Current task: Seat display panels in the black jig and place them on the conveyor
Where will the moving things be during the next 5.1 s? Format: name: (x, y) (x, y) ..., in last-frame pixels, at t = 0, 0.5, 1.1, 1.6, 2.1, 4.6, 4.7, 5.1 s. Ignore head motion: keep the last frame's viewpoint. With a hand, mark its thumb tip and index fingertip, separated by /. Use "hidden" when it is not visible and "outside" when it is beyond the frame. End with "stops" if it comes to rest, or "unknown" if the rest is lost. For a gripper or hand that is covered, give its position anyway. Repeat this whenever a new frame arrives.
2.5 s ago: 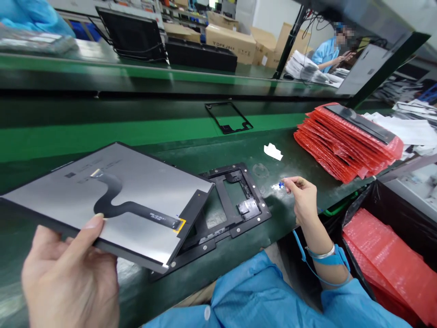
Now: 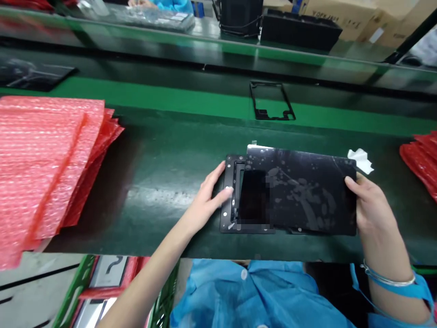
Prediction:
display panel: (299, 191) (287, 195) (287, 195) (289, 195) (286, 194) (271, 189) stops
thin black plastic frame: (272, 100) (272, 100) (272, 100) (272, 100) (272, 100) hidden hidden (176, 140)
left hand: (232, 187)/(224, 161) (243, 201)/(233, 167) (242, 203)/(236, 169) (240, 201)/(245, 180) (242, 202)/(245, 184) unknown
right hand: (341, 177)/(340, 171) (319, 177)/(321, 174) (318, 178)/(320, 174) (316, 179)/(322, 174) (314, 178)/(320, 173) (310, 160)/(307, 158) (298, 165)/(293, 162) (259, 163)/(265, 159)

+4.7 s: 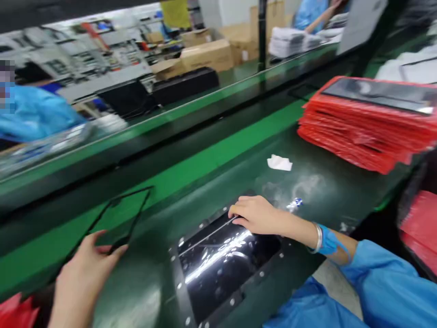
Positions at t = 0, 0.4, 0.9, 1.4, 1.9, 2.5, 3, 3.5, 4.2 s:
display panel: (229, 260) (229, 260) (233, 266) (214, 269) (234, 320) (207, 297) (223, 311) (226, 311) (226, 308)
white wiping cloth: (279, 163) (279, 163) (279, 163) (279, 163) (279, 163) (274, 164) (215, 222) (206, 262) (202, 247)
right hand: (231, 222)/(227, 220) (202, 241)/(208, 228) (201, 246)/(209, 236) (194, 238)/(216, 217) (227, 234)/(241, 241) (262, 173)/(262, 173) (195, 238)/(205, 227) (173, 291)/(185, 268) (175, 260)/(185, 251)

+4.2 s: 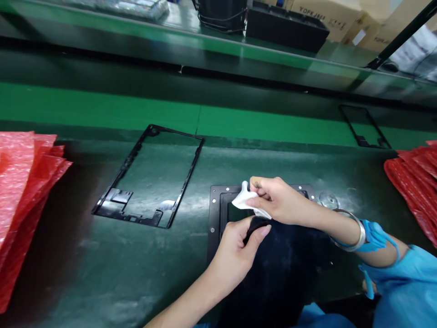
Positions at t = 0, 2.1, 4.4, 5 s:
display panel: (277, 273) (293, 263) (302, 266) (277, 272)
white wiping cloth: (249, 200) (258, 199) (277, 205) (262, 206)
left hand: (268, 222)/(255, 245) (273, 231)/(258, 247) (285, 230)/(267, 232) (272, 225)/(252, 239)
right hand: (246, 201)/(261, 199) (243, 201)/(252, 195) (260, 211)/(260, 207) (259, 218)/(254, 210)

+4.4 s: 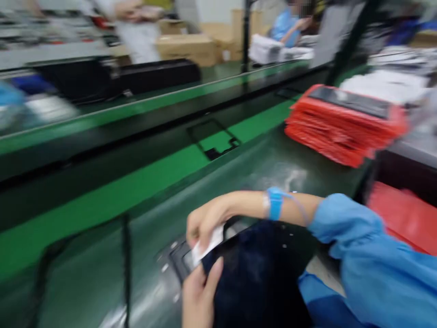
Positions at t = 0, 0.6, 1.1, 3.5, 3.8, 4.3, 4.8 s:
display panel: (256, 278) (237, 307) (236, 306) (5, 198) stops
thin black plastic frame: (214, 138) (214, 138) (214, 138) (214, 138) (214, 138) (121, 151) (207, 159)
white wiping cloth: (208, 243) (214, 245) (214, 226) (271, 166) (269, 165) (268, 161) (268, 161)
left hand: (223, 261)/(224, 268) (206, 269)/(205, 294) (210, 266)/(206, 290) unknown
right hand: (197, 261)/(195, 258) (195, 271)/(193, 263) (187, 249)/(191, 245) (266, 165)/(263, 162) (264, 167)/(261, 165) (264, 168)/(258, 169) (229, 189)/(221, 183)

